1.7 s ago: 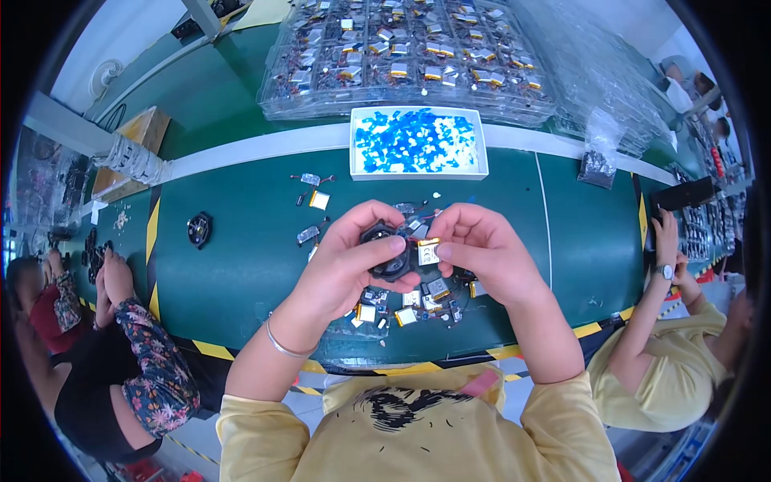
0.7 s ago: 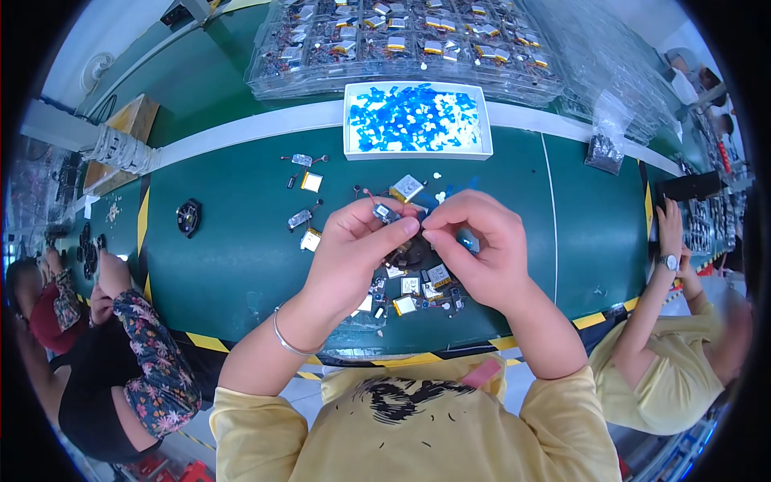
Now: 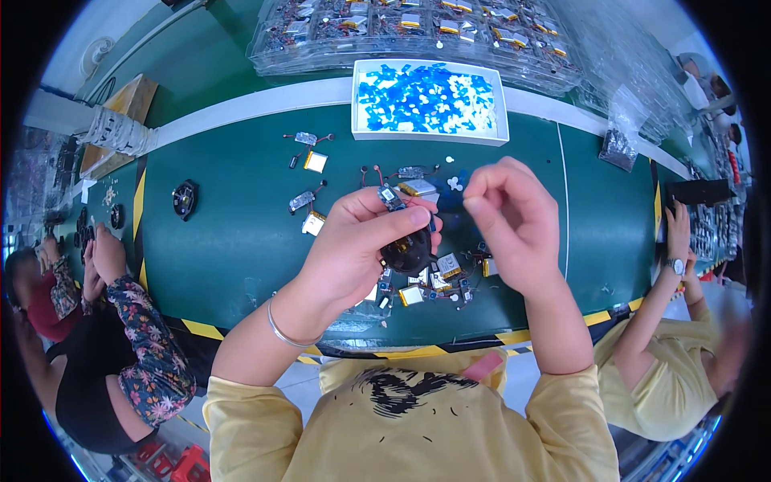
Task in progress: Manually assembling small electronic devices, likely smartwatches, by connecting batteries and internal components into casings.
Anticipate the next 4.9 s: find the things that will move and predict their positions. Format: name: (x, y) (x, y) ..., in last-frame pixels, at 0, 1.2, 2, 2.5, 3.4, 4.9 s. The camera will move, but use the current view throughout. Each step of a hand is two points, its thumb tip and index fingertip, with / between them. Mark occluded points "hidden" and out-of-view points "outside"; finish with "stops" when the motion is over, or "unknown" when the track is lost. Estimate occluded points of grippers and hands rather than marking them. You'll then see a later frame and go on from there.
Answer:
black round watch casing: (406, 247) (395, 248) (401, 252) (418, 242) (384, 220) (387, 211)
circuit board with wired battery: (401, 194) (396, 191) (407, 197) (451, 200) (410, 177) (405, 166)
left hand: (418, 213)/(430, 207) (416, 204)/(418, 205) (415, 214)/(425, 206) (420, 232)/(436, 198) (391, 194)/(395, 187) (370, 194)/(396, 159)
right hand: (468, 204)/(472, 197) (476, 211)/(469, 200) (446, 231)/(448, 223) (448, 230)/(452, 222) (452, 219)/(445, 213) (470, 215)/(472, 212)

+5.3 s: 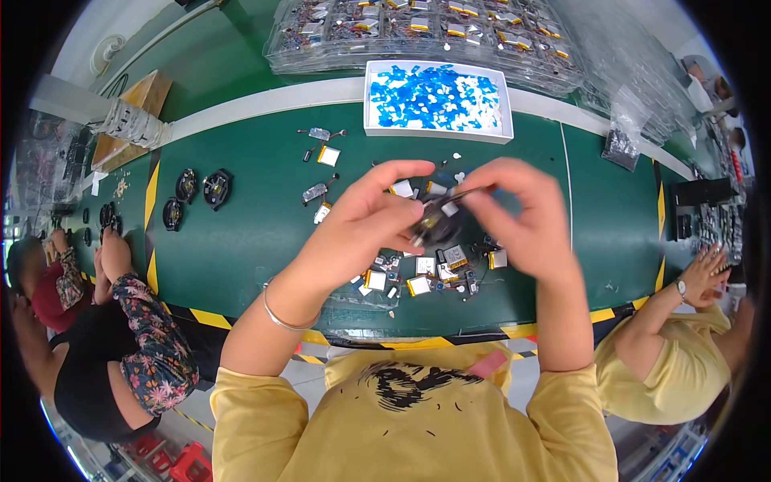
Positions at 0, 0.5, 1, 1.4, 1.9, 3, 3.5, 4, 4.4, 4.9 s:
black round watch casing: (438, 223) (559, 231) (639, 239) hidden hidden hidden hidden hidden hidden hidden
black round watch casing: (217, 188) (217, 188) (217, 188) (217, 188) (217, 188) (415, 192) (408, 197) (411, 196) (387, 200) (388, 201)
circuit board with wired battery: hidden (415, 223) (452, 210) (461, 196) (522, 183) (468, 207) (447, 216) (459, 201) (449, 200) (451, 187)
left hand: (414, 214)/(430, 170) (414, 231)/(416, 213) (435, 202)/(439, 204) (429, 215)/(432, 196) (206, 159)/(198, 156) (414, 198)/(432, 163) (420, 195)/(432, 176) (406, 183)/(431, 170) (393, 189)/(420, 164) (405, 193)/(427, 178)
right hand: (481, 199)/(475, 182) (627, 160)/(636, 161) (448, 219)/(451, 199) (474, 188)/(464, 176) (515, 167)/(509, 143) (458, 208)/(478, 193) (438, 215)/(458, 202) (450, 204)/(461, 183) (454, 239)/(466, 218) (482, 205)/(486, 194)

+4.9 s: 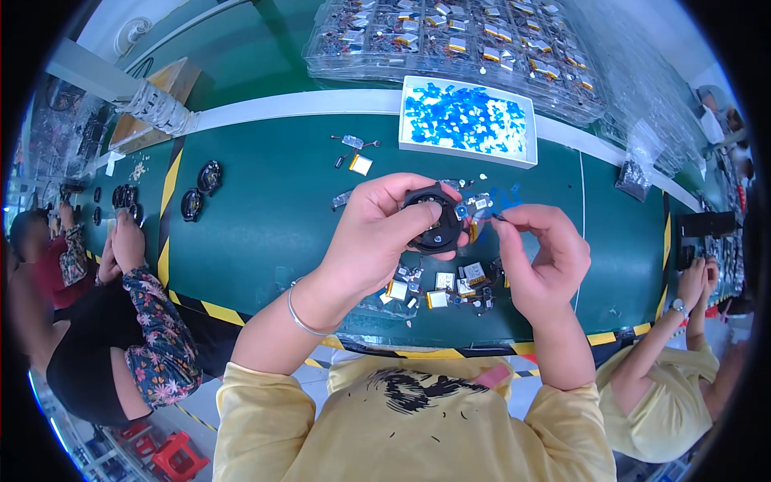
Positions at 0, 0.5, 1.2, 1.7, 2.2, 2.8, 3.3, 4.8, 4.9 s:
black round watch casing: (432, 219) (443, 245) (423, 240) (426, 243) (448, 242) (455, 243) (431, 228) (646, 256) (646, 256)
circuit board with wired battery: (477, 207) (452, 201) (426, 190) (440, 196) (475, 214) (478, 206) (446, 195) (645, 230) (645, 230)
circuit board with wired battery: (357, 152) (357, 152) (357, 152) (357, 152) (357, 152) (357, 152) (357, 152) (491, 219) (494, 220)
left hand: (435, 210)/(456, 198) (460, 226)/(470, 225) (450, 212)/(458, 207) (446, 209)/(463, 206) (453, 238)/(470, 209) (453, 247)/(458, 214) (443, 213)/(433, 203) (287, 144)/(286, 132) (214, 168)/(202, 147)
right hand: (503, 226)/(509, 216) (497, 225)/(498, 216) (485, 226)/(481, 225) (481, 232)/(487, 222) (474, 234)/(480, 227) (476, 231)/(480, 225) (490, 226)/(485, 200) (495, 215)/(495, 212) (496, 214)/(496, 208)

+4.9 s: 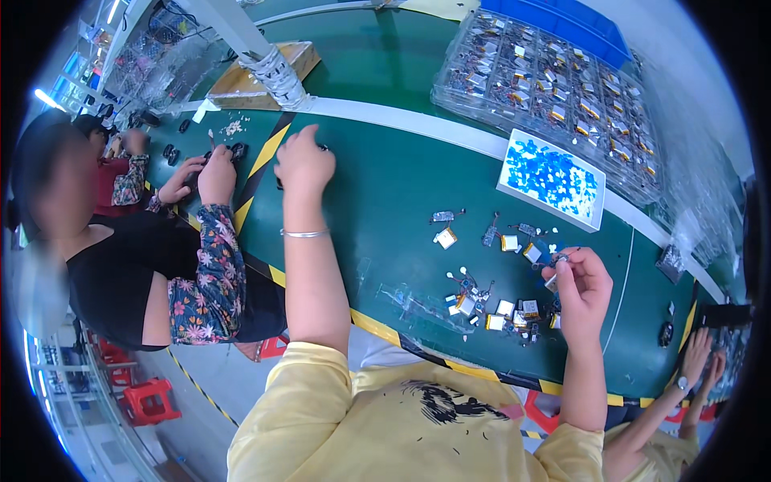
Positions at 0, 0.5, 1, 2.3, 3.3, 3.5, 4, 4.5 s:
black round watch casing: (318, 153) (479, 187) (536, 254) (526, 259) (534, 267) (518, 276) (495, 288) (507, 280)
black round watch casing: (283, 178) (343, 194) (420, 217) stops
circuit board with wired battery: (557, 268) (571, 264) (567, 277) (544, 273) (538, 255) (503, 250) (492, 243) (490, 234)
left hand: (319, 152)/(311, 128) (475, 187)/(471, 169) (536, 251)/(549, 234) (532, 258)/(540, 253) (527, 256)/(539, 251) (505, 270)/(523, 260) (507, 270)/(506, 271) (502, 246)/(507, 244)
right hand: (561, 262)/(562, 257) (576, 264)/(583, 257) (563, 278)/(577, 274) (543, 276)/(558, 272) (574, 272)/(577, 257) (549, 273)/(547, 259) (532, 286)/(536, 276) (538, 279)/(542, 272)

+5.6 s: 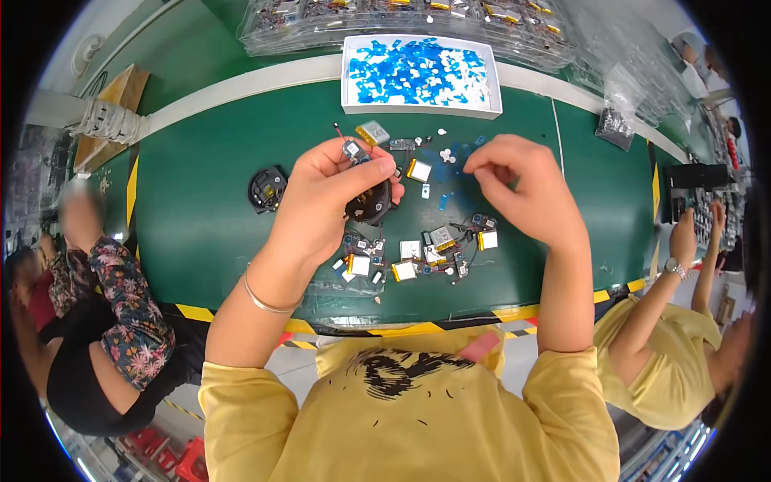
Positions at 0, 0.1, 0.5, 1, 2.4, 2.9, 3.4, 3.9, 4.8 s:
black round watch casing: (370, 200) (375, 205) (388, 224) (413, 197) (425, 198) (582, 178) stops
black round watch casing: (267, 189) (267, 189) (267, 189) (267, 189) (267, 189) (267, 189) (267, 189) (267, 189) (389, 178)
circuit board with wired battery: (361, 143) (365, 151) (385, 163) (425, 145) (444, 163) (538, 168) (597, 176) stops
circuit board with wired battery: (304, 182) (304, 182) (304, 182) (304, 182) (304, 182) (313, 180) (385, 189) (415, 201) (468, 183)
left hand: (388, 163)/(390, 157) (390, 168)/(392, 165) (404, 182)/(415, 175) (405, 203)/(424, 161) (421, 215)/(435, 171) (326, 178)/(318, 162) (390, 172)/(381, 187) (392, 200)/(408, 197) (390, 174)/(394, 147)
right hand: (484, 176)/(477, 168) (484, 162)/(478, 150) (428, 207)/(432, 195) (458, 187)/(467, 170) (442, 195)/(455, 165) (612, 156)/(614, 151) (394, 218)/(396, 198) (428, 199)/(427, 188) (461, 192)/(467, 175)

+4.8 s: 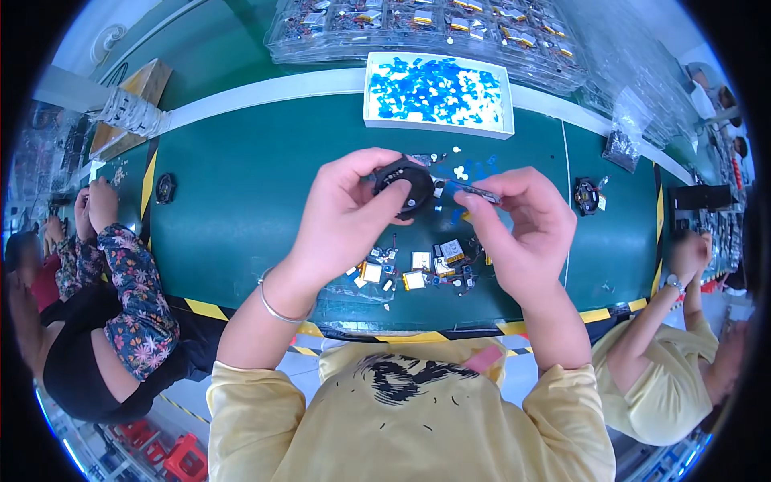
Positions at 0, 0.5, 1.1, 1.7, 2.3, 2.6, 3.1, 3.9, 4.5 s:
black round watch casing: (404, 188) (421, 208) (419, 211) (420, 213) (416, 217) (417, 218) (421, 219) (422, 224) (422, 226)
circuit board with wired battery: (478, 195) (478, 236) (478, 234) (464, 242) (481, 231) (466, 215) (471, 216) (470, 231) (466, 236)
left hand: (404, 184)/(409, 159) (422, 207)/(433, 175) (419, 204)/(438, 182) (423, 212)/(441, 179) (423, 208)/(439, 195) (421, 201)/(440, 196) (423, 200)/(444, 199) (424, 218)/(447, 198) (425, 219)/(447, 201)
right hand: (471, 203)/(477, 188) (450, 217)/(462, 211) (457, 229)/(467, 222) (450, 221)/(456, 212) (450, 224)/(457, 214) (449, 224)/(451, 208) (455, 229)/(458, 216) stops

